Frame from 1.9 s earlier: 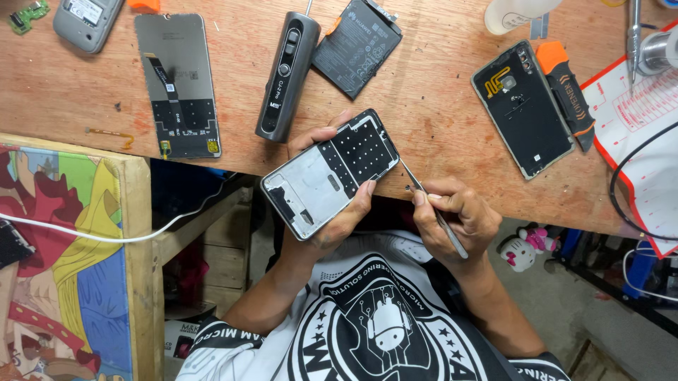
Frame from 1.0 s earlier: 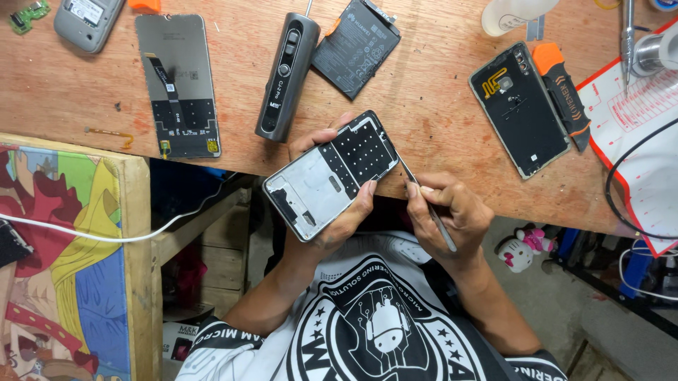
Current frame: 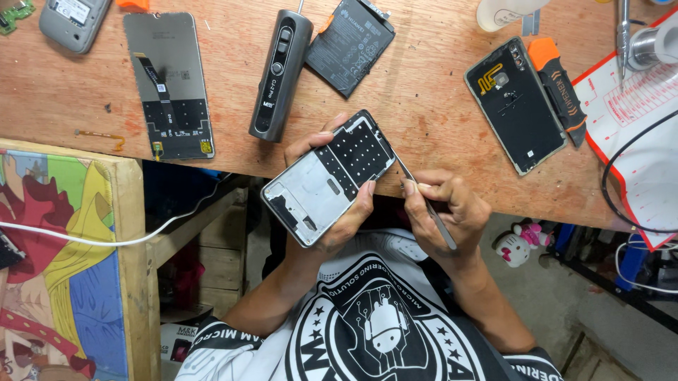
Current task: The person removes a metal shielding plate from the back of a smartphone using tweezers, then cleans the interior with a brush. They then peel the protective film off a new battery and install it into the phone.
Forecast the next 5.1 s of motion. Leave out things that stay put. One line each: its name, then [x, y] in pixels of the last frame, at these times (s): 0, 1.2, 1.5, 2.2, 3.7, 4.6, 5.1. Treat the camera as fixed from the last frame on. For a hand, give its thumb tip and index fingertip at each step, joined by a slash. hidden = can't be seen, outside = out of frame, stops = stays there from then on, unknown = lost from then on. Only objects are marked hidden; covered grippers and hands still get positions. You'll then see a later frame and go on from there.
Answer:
right hand: [410, 181]/[430, 199] [411, 177]/[427, 191] [413, 175]/[431, 188] [412, 173]/[426, 184] [409, 173]/[427, 185] [404, 180]/[423, 188] [403, 181]/[422, 190]

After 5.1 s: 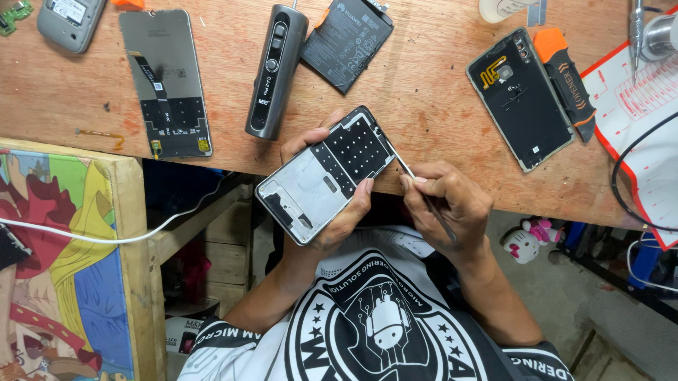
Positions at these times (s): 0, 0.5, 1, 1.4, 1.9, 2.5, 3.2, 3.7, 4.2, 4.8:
smartphone chassis with silver and black plate: [325, 175] [327, 175] [344, 217] [356, 211] [333, 195] stops
metal tweezers: [425, 196] [434, 191] [450, 196] [455, 218] [470, 195] [436, 205] [432, 205] [425, 201] stops
left hand: [367, 182]/[328, 133] [367, 184]/[327, 134] [372, 239]/[386, 188] [388, 224]/[389, 175] [367, 192]/[352, 153] [365, 196]/[339, 155] stops
right hand: [403, 178]/[421, 187] [415, 175]/[431, 177] [431, 181]/[440, 172] [430, 195]/[436, 193] [448, 184]/[452, 166] [410, 178]/[430, 192] [406, 177]/[427, 191] [399, 171]/[419, 187] stops

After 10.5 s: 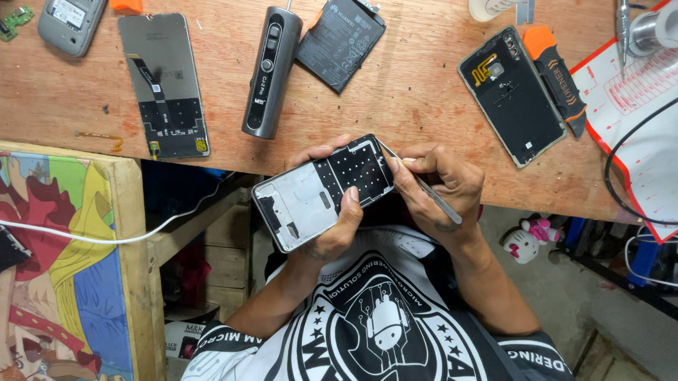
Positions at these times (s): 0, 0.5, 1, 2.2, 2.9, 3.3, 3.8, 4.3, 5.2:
smartphone chassis with silver and black plate: [323, 192] [316, 187] [308, 180] [317, 187] [312, 187] [316, 189] [341, 179] [334, 169] [371, 204]
metal tweezers: [421, 182] [434, 175] [447, 198] [442, 204] [450, 179] [485, 158] [488, 191] [449, 184] [457, 101]
left hand: [354, 192]/[327, 150] [338, 191]/[320, 141] [313, 186]/[325, 142] [330, 197]/[330, 148] [323, 195]/[332, 147] [329, 191]/[348, 156] [359, 186]/[376, 146] [287, 151]/[369, 150] [301, 166]/[407, 180]
right hand: [394, 160]/[411, 172] [405, 164]/[415, 160] [418, 181]/[431, 183] [417, 183]/[427, 184] [414, 175]/[424, 159] [468, 151]/[439, 145] [479, 178]/[441, 178] [407, 201]/[428, 162] [394, 110]/[434, 75]

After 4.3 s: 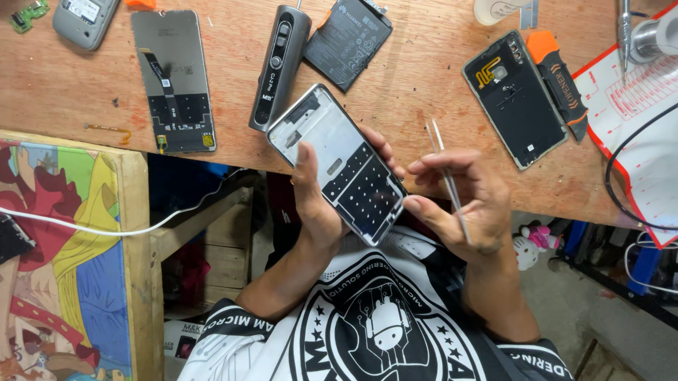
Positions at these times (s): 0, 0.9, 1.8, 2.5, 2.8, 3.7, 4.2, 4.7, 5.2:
smartphone chassis with silver and black plate: [338, 165] [374, 200] [390, 140] [389, 149] [391, 156] [379, 213] [380, 229] [372, 207] [375, 216]
metal tweezers: [450, 182] [459, 99] [468, 192] [466, 202] [470, 209] [460, 176] [464, 147] [451, 196] [443, 192]
left hand: [293, 147]/[373, 147] [305, 162]/[410, 178] [300, 135]/[346, 107] [360, 149]/[339, 138] [330, 126]/[316, 118] [309, 141]/[380, 127] [313, 148]/[385, 142] [307, 135]/[372, 127] [310, 143]/[379, 134]
right hand: [409, 199]/[430, 161] [398, 108]/[437, 74] [421, 184]/[453, 174] [421, 197]/[456, 185] [425, 203]/[455, 193] [414, 182]/[440, 156] [432, 129]/[438, 122] [435, 161]/[432, 148] [418, 161]/[430, 175]

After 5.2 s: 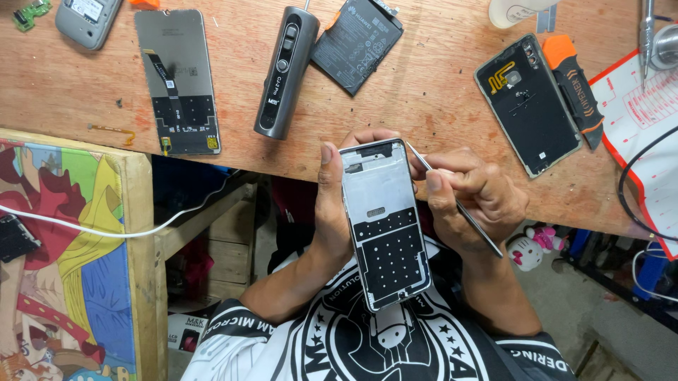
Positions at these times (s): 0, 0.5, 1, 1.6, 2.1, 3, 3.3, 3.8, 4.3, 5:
left hand: [321, 147]/[391, 139] [326, 151]/[391, 143] [327, 152]/[388, 152] [322, 155]/[388, 152] [336, 157]/[389, 158] [322, 158]/[388, 156] [328, 159]/[391, 151] [333, 163]/[391, 152] [337, 169]/[391, 154] [326, 162]/[389, 159]
right hand: [432, 168]/[443, 183] [429, 165]/[443, 184] [423, 171]/[438, 185] [433, 174]/[441, 185] [431, 172]/[443, 185] [449, 174]/[454, 176] [437, 177]/[452, 168] [433, 177]/[449, 171] [431, 175]/[447, 172] [434, 181]/[447, 174]

